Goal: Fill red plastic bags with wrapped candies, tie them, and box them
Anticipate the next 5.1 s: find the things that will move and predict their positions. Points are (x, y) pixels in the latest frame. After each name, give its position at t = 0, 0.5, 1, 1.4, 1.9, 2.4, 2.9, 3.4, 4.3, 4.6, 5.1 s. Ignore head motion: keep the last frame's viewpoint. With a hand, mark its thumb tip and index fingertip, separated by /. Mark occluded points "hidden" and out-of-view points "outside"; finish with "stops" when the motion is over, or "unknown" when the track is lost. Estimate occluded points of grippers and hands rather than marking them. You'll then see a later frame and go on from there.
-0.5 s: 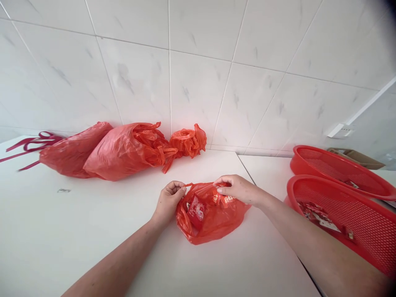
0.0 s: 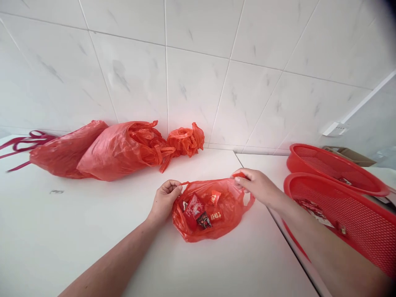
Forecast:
red plastic bag: (209, 211) (203, 210) (201, 209) (208, 211) (209, 194) (208, 204) (212, 201) (208, 200) (215, 202) (201, 200) (44, 227)
left hand: (183, 186)/(179, 187) (184, 187)/(179, 187) (185, 187)/(179, 186) (184, 197)/(182, 182) (181, 146)/(176, 126) (217, 159)/(221, 153) (204, 172)/(207, 176) (203, 178)/(204, 181) (216, 218)/(215, 186) (183, 207)/(201, 195) (58, 197)/(90, 176)
right hand: (237, 179)/(234, 182) (266, 178)/(266, 185) (332, 195)/(328, 194) (241, 198)/(246, 192) (271, 147)/(267, 150) (211, 169)/(213, 180) (222, 168)/(209, 174) (215, 173)/(204, 167) (224, 168)/(222, 170) (223, 171)/(220, 172) (220, 173)/(217, 173)

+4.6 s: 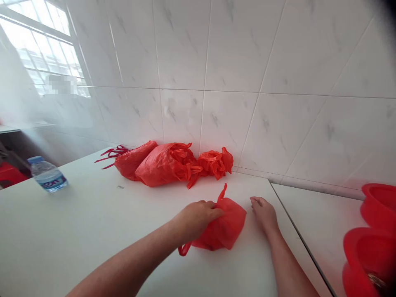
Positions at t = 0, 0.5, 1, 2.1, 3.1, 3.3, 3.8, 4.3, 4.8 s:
red plastic bag: (222, 224) (114, 207) (91, 213) stops
red plastic bag: (217, 163) (217, 163) (217, 163) (237, 199) (232, 233) (218, 224) (227, 236) (222, 231) (209, 224)
red plastic bag: hidden hidden hidden (213, 161) (221, 175) stops
left hand: (202, 224)/(222, 218) (126, 189)/(143, 179) (209, 166)/(220, 151) (208, 172)/(207, 165) (209, 229)/(217, 223) (204, 215)/(205, 213) (218, 224)/(219, 227) (193, 197)/(192, 204) (190, 196)/(189, 193)
right hand: (252, 199)/(249, 200) (249, 201)/(246, 201) (239, 200)/(236, 194) (234, 234)/(226, 230) (246, 235)/(239, 219) (253, 229)/(256, 219) (225, 246)/(220, 246) (254, 254)/(246, 253) (233, 218)/(230, 226)

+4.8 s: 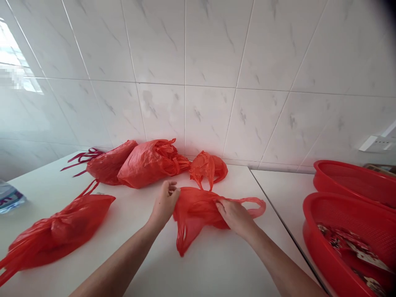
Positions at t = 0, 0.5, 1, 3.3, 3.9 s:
red plastic bag: (201, 212) (208, 221) (216, 228) (224, 219) (223, 224)
handful of wrapped candies: hidden hidden hidden (346, 207) (222, 213)
left hand: (180, 191)/(180, 188) (186, 224)/(194, 214) (201, 221)/(216, 213) (194, 226)/(188, 204) (192, 223)/(191, 205)
right hand: (221, 204)/(219, 212) (230, 241)/(222, 222) (225, 219)/(223, 202) (349, 213)/(330, 198) (226, 232)/(214, 202)

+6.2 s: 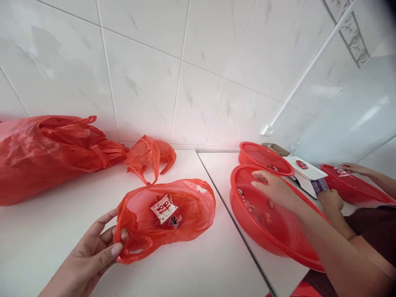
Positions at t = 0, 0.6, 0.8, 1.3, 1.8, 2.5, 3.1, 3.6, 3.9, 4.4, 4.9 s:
red plastic bag: (166, 217) (163, 221) (154, 221) (134, 235) (147, 227) (158, 224) (155, 235) outside outside stops
red plastic bag: (150, 157) (150, 157) (150, 157) (150, 157) (150, 157) (150, 157) (150, 157) (150, 157) (150, 157) (166, 159) (186, 163)
handful of wrapped candies: (166, 212) (166, 212) (157, 212) hidden hidden hidden hidden hidden hidden hidden hidden
left hand: (123, 233)/(122, 209) (106, 221)/(105, 187) (96, 180)/(98, 156) (128, 168)/(121, 152) (150, 182)/(159, 186) (150, 180)/(148, 187) (147, 287)/(163, 219) unknown
right hand: (253, 182)/(253, 177) (203, 192)/(205, 193) (212, 161)/(214, 167) (149, 175)/(145, 158) (162, 161)/(162, 185) (170, 176)/(157, 172) (169, 175)/(167, 172) (152, 179)/(151, 168) (156, 167)/(154, 153) (181, 152)/(181, 144) (205, 152)/(193, 150)

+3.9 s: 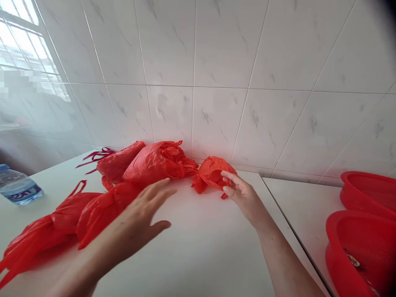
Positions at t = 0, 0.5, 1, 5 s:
red plastic bag: (215, 173) (231, 179) (259, 189) hidden
left hand: (165, 218)/(174, 189) (202, 199)/(201, 179) (250, 225)/(230, 183) unknown
right hand: (225, 186)/(223, 172) (250, 175)/(249, 166) (288, 182)/(272, 178) unknown

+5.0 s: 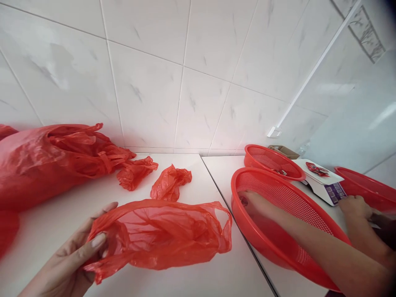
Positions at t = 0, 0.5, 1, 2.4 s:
red plastic bag: hidden (169, 232) (156, 238) (119, 262)
handful of wrapped candies: hidden (217, 192) (148, 234) (101, 259)

